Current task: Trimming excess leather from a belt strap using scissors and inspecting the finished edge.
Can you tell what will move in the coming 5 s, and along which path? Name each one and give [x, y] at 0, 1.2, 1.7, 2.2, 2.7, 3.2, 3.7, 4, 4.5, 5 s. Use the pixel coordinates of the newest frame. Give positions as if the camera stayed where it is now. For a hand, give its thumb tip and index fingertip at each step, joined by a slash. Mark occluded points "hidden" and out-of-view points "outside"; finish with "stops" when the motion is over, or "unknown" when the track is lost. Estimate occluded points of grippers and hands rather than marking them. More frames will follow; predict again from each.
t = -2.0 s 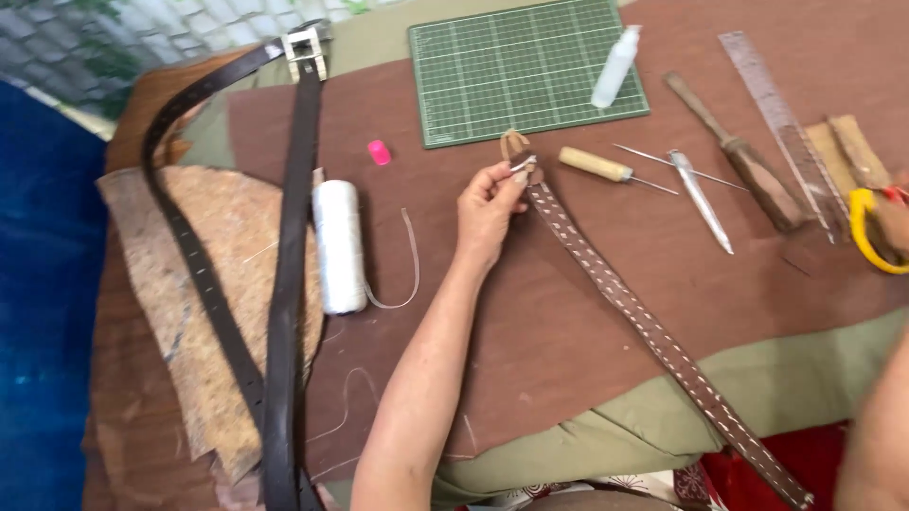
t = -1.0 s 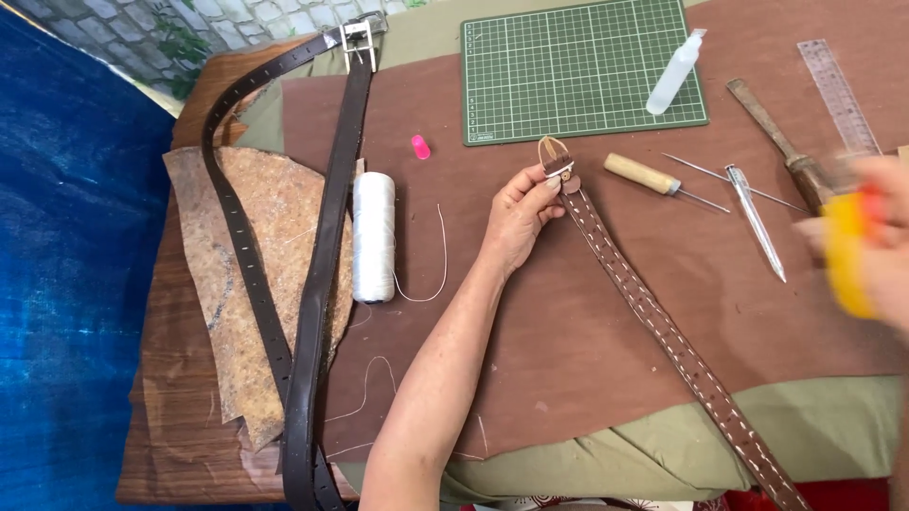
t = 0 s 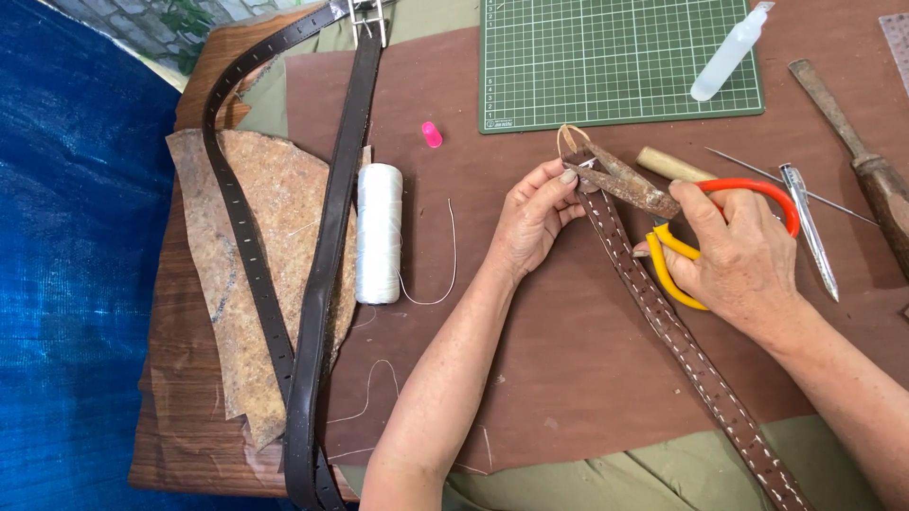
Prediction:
left hand: [572, 176]/[584, 162] [583, 186]/[593, 183] [581, 187]/[592, 186] [583, 185]/[596, 179] [584, 185]/[595, 177] [586, 185]/[599, 173] [586, 187]/[590, 179] [588, 187]/[592, 180] [588, 187]/[593, 178] [588, 185]/[597, 173]
right hand: [639, 240]/[679, 186] [651, 222]/[691, 186] [649, 227]/[690, 188] [656, 222]/[692, 191] [662, 220]/[691, 191] [665, 218]/[690, 188] [645, 238]/[690, 191] [642, 245]/[691, 191] [644, 243]/[691, 194] [658, 237]/[696, 194]

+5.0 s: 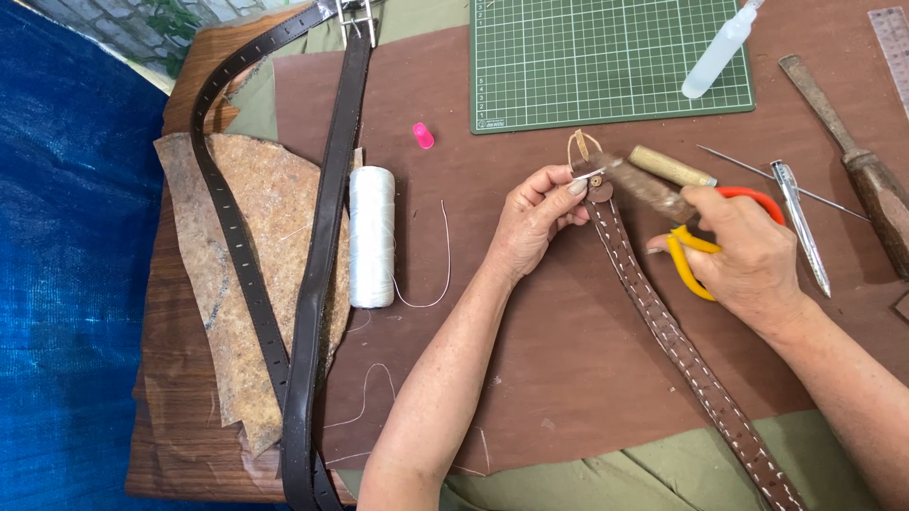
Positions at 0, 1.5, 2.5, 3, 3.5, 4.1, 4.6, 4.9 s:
brown leather belt with white stitching: [665, 329] [667, 331] [670, 337] [674, 341] [674, 341] [667, 343] [673, 350] [677, 352]
scissors with red and yellow handles: [685, 213] [676, 247] stops
left hand: [582, 186]/[590, 174] [586, 187]/[588, 171] [554, 164]/[561, 147] [569, 172]/[567, 162] [566, 170]/[568, 170] [564, 171]/[582, 164] [580, 182]/[596, 170] [581, 181]/[593, 167]
right hand: [652, 237]/[690, 193] [606, 169]/[605, 168] [594, 191]/[595, 177] [586, 213]/[590, 197] [586, 219]/[589, 201] [595, 205]/[591, 200] [594, 204]/[591, 197] [581, 204]/[584, 193]

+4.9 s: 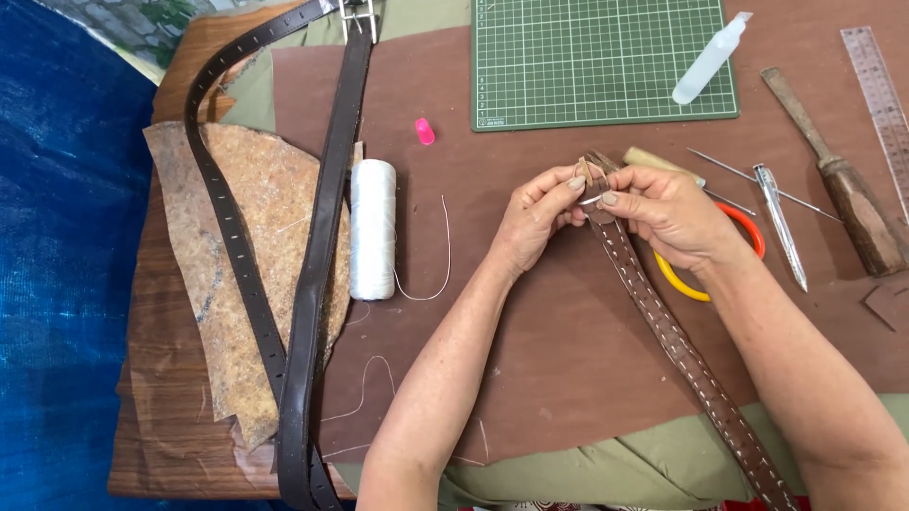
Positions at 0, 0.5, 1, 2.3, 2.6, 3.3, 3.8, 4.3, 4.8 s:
brown leather belt with white stitching: [673, 341] [671, 337] [684, 345] [770, 211] [638, 203] [534, 209] [488, 149] [507, 172] [504, 164]
left hand: [583, 178]/[593, 166] [595, 190]/[591, 170] [644, 239]/[619, 213] [541, 313]/[533, 305] [456, 154]/[437, 166] [494, 84]/[484, 68] [541, 274]/[532, 274] [553, 298]/[546, 289] [577, 292]/[564, 273]
right hand: [586, 199]/[588, 189] [596, 191]/[597, 180] [614, 190]/[613, 175] unknown

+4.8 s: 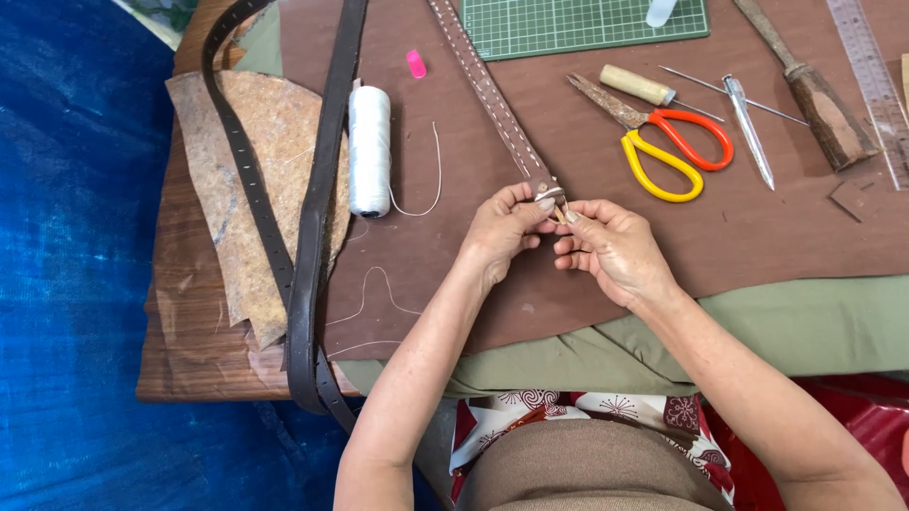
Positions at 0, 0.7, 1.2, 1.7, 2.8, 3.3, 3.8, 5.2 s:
brown leather belt with white stitching: [480, 82] [489, 88] [490, 91] [498, 101] stops
scissors with red and yellow handles: [638, 121] [638, 119] [638, 156] [621, 261] [609, 273] stops
right hand: [567, 214]/[564, 209] [664, 171]/[663, 130] [654, 218]/[658, 176] [664, 322]/[622, 285] [633, 316]/[613, 297] [624, 314]/[609, 297] stops

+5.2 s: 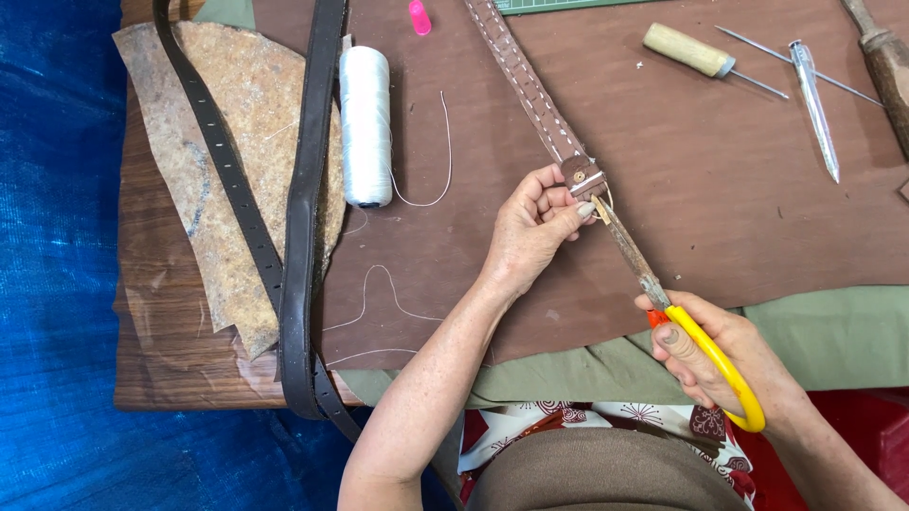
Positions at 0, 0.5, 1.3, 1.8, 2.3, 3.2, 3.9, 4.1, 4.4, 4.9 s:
brown leather belt with white stitching: [523, 78] [522, 78] [521, 75] [520, 75] [520, 74] [514, 61] [499, 10] [500, 14] stops
scissors with red and yellow handles: [655, 292] [654, 292] [653, 291] [653, 291] [653, 291] [656, 291] [646, 235] [640, 236] stops
left hand: [588, 208]/[576, 174] [588, 209]/[577, 174] [587, 207]/[575, 173] [587, 208]/[575, 174] [584, 209]/[576, 176] [584, 205]/[575, 174] [579, 158]/[564, 130] stops
right hand: [655, 327]/[637, 301] [661, 326]/[638, 301] [652, 329]/[635, 303] [652, 329]/[636, 300] [646, 329]/[635, 306] [643, 321]/[638, 316] [635, 269]/[628, 264] [629, 266]/[622, 265] [624, 267]/[621, 269] [625, 279]/[617, 270]

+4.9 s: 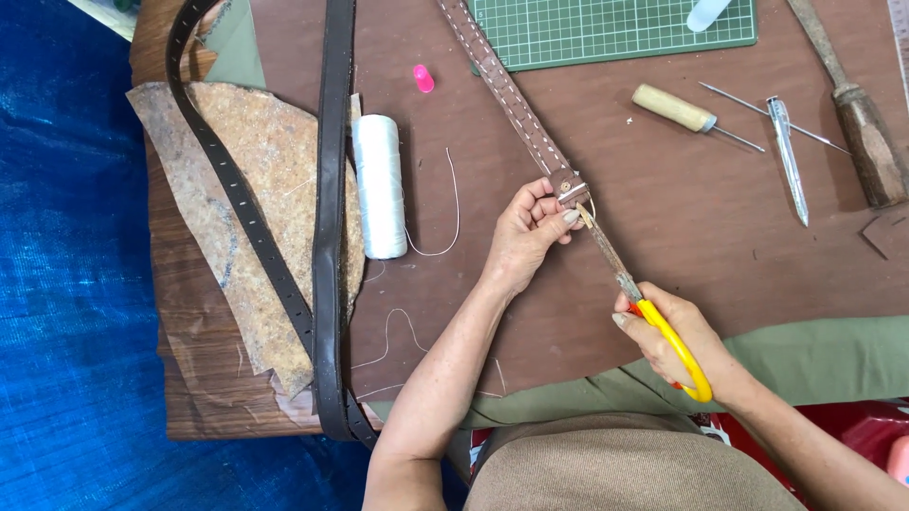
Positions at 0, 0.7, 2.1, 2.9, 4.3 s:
scissors with red and yellow handles: [631, 288] [652, 296] [636, 289] stops
right hand: [619, 325]/[612, 313] [645, 325]/[630, 313] [628, 307]/[620, 314] [624, 306]/[614, 315] [613, 309]/[623, 322]

